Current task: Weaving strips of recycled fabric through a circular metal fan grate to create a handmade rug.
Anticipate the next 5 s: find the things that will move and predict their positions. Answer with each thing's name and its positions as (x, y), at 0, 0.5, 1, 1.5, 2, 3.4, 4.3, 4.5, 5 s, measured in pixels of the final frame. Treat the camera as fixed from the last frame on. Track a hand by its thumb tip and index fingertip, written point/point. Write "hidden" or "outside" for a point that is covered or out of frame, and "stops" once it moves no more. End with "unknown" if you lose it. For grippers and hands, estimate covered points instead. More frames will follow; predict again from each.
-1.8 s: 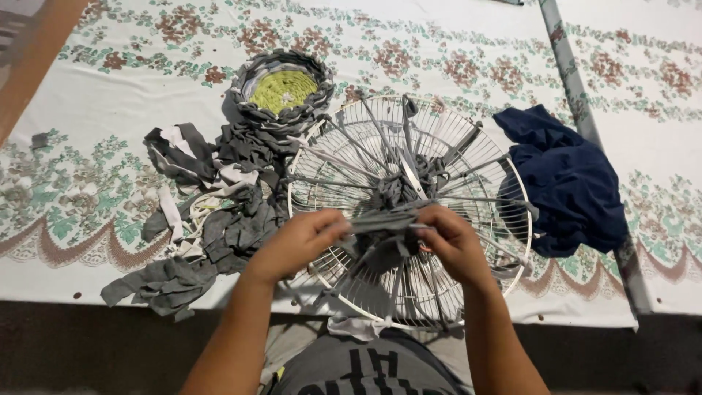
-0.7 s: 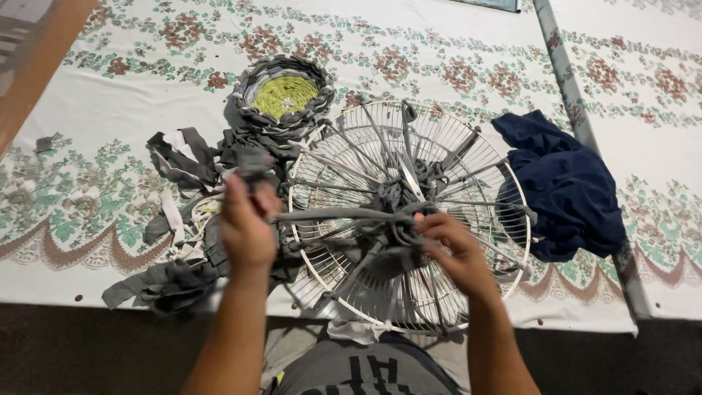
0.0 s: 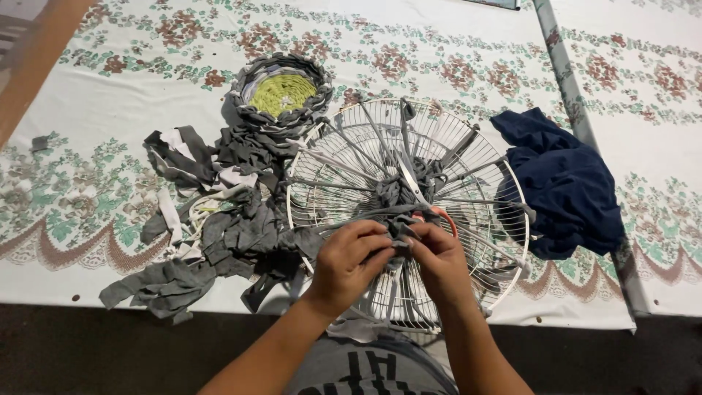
long gray fabric strip: (395, 228) (396, 229) (394, 236) (390, 235) (388, 240) (389, 244) (399, 249) (419, 235) (403, 232)
left hand: (394, 249)/(392, 240) (395, 255)/(395, 244) (383, 245)/(382, 241) (390, 247)/(387, 228) (385, 257)/(383, 244) (377, 269)/(383, 264) (386, 273)/(391, 271) (363, 254)/(369, 251) (353, 244)/(358, 237)
right hand: (400, 243)/(401, 235) (402, 241)/(400, 238) (407, 242)/(399, 242) (395, 249)/(390, 242) (390, 252)/(390, 241) (395, 263)/(392, 258) (431, 240)/(426, 240) (511, 203)/(508, 200) (461, 219)/(457, 226)

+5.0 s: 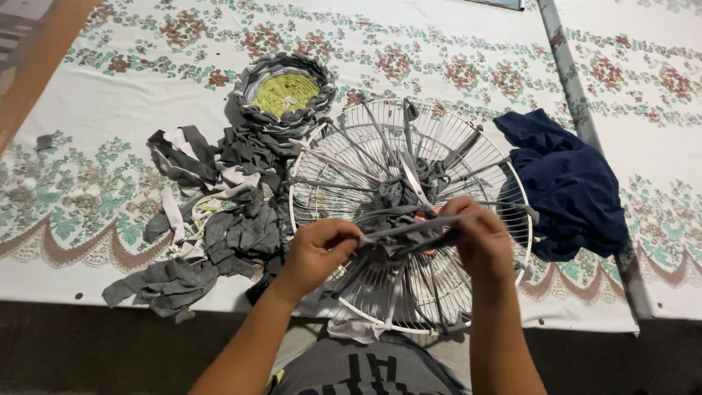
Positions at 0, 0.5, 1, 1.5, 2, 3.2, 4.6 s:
long gray fabric strip: (406, 233) (394, 232) (391, 236) (389, 242) (398, 215) (393, 229) (385, 243)
left hand: (356, 245)/(361, 238) (366, 245)/(371, 237) (360, 238)/(365, 229) (374, 243)/(378, 237) (313, 214)/(316, 207) (360, 236)/(356, 221) (387, 238)/(384, 255)
right hand: (464, 220)/(460, 227) (412, 237)/(411, 229) (399, 259)/(403, 215) (403, 239)/(401, 229) (538, 178)/(529, 181) (432, 214)/(430, 218) (387, 256)/(392, 251)

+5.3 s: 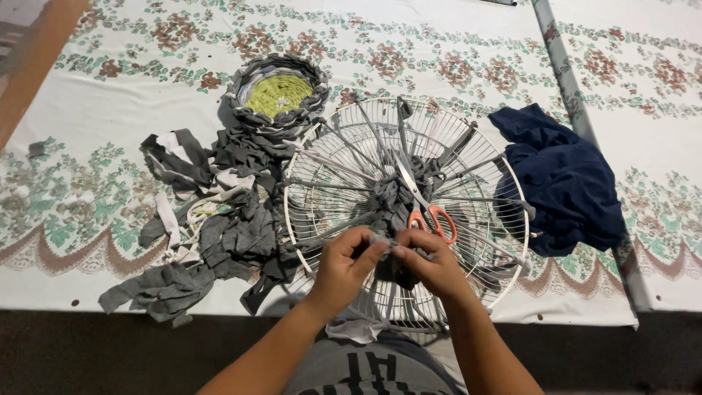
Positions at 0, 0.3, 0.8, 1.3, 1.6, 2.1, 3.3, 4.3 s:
long gray fabric strip: (386, 244) (395, 250) (398, 248) (415, 241) (414, 243) (424, 254) (370, 231) (399, 206)
left hand: (387, 244)/(381, 255) (395, 264)/(380, 262) (383, 252)/(381, 252) (369, 262)/(374, 265) (368, 263)/(372, 265) (403, 264)/(386, 285) (284, 210)/(301, 211) (298, 219)/(306, 203)
right hand: (396, 256)/(398, 260) (419, 234)/(417, 244) (419, 244)/(421, 253) (465, 212)/(463, 227) (459, 214)/(454, 227) (453, 221)/(464, 237) (462, 211)/(458, 200) (555, 195)/(547, 206)

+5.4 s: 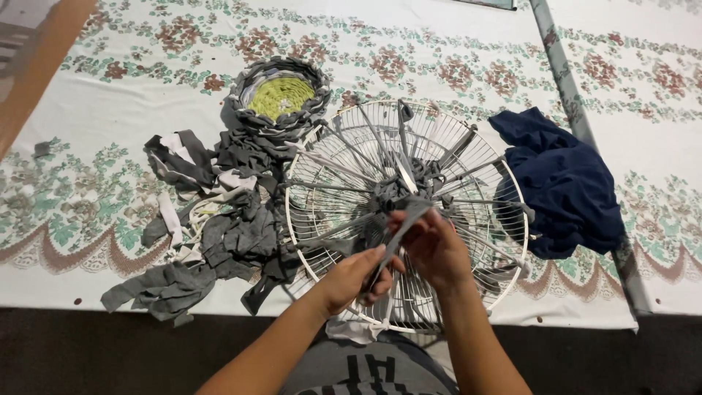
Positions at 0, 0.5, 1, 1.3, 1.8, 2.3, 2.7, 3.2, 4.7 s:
long gray fabric strip: (397, 235) (396, 230) (382, 230) (408, 228) (386, 234) (407, 249) (391, 242) (392, 235) (407, 249)
left hand: (379, 244)/(395, 262) (349, 237)/(350, 252) (272, 204)/(271, 226) (391, 269)/(394, 233) (339, 220)/(358, 236) (383, 265)/(362, 274) (357, 225)/(337, 224) (354, 244)/(347, 236) (406, 254)/(396, 232)
right hand: (443, 208)/(408, 208) (474, 200)/(465, 212) (486, 205)/(489, 227) (475, 206)/(456, 199) (457, 210)/(460, 196) (464, 209)/(466, 198) (465, 207)/(469, 192) (478, 206)/(478, 190) (469, 212)/(468, 193)

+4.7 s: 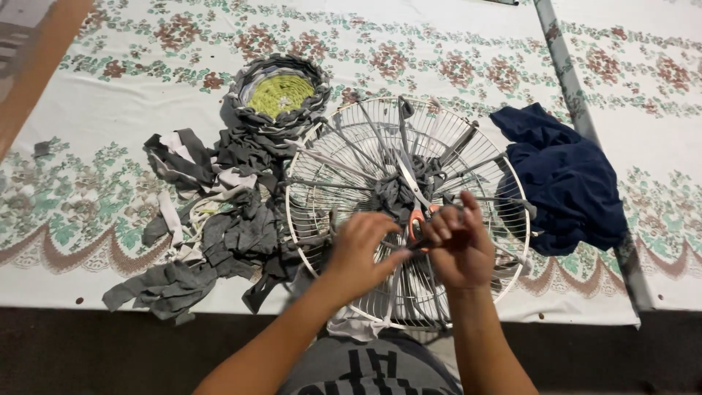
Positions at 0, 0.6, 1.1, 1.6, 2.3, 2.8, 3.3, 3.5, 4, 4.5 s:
long gray fabric strip: (408, 248) (381, 218) (413, 244) (391, 226) (379, 215) (421, 236) (427, 248) (424, 245) (416, 240) (393, 246)
left hand: (407, 253)/(397, 231) (288, 187)/(290, 205) (432, 262)/(421, 233) (347, 212)/(345, 227) (292, 194)/(293, 217) (422, 261)/(416, 236) (402, 255)/(389, 260) (389, 243)/(391, 253) (377, 242)/(379, 243) (384, 246)/(381, 241)
right hand: (470, 211)/(469, 192) (518, 203)/(523, 197) (457, 210)/(458, 194) (486, 203)/(494, 200) (501, 214)/(512, 189) (449, 222)/(452, 203) (512, 213)/(504, 208) (515, 218)/(503, 213) (479, 220)/(475, 219) (396, 257)/(396, 247)

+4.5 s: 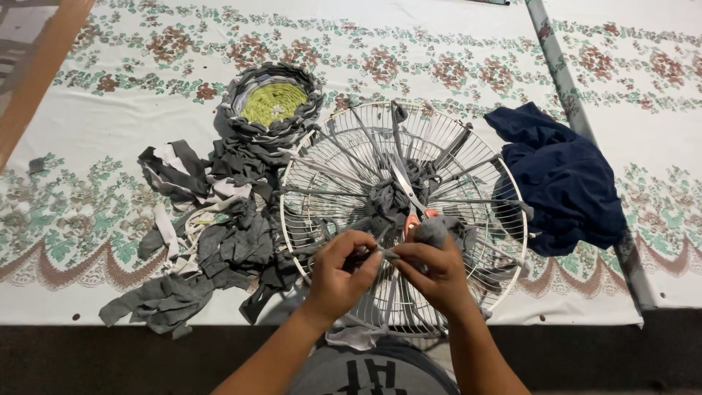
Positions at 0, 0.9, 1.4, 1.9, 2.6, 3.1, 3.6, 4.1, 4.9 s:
long gray fabric strip: (388, 252) (396, 246) (404, 227) (383, 243) (396, 238) (406, 252) (399, 231) (386, 241) (371, 225)
left hand: (379, 253)/(376, 248) (345, 235)/(344, 228) (337, 218)/(344, 236) (301, 207)/(300, 197) (306, 197)/(317, 227) (411, 273)/(404, 238) (305, 192)/(311, 220) (324, 216)/(330, 202) (236, 176)/(248, 205)
right hand: (392, 263)/(392, 253) (485, 221)/(481, 207) (518, 214)/(525, 204) (506, 220)/(512, 211) (487, 217)/(492, 207) (469, 226)/(471, 211) (493, 217)/(501, 206) (515, 219)/(522, 213) (497, 214)/(501, 207)

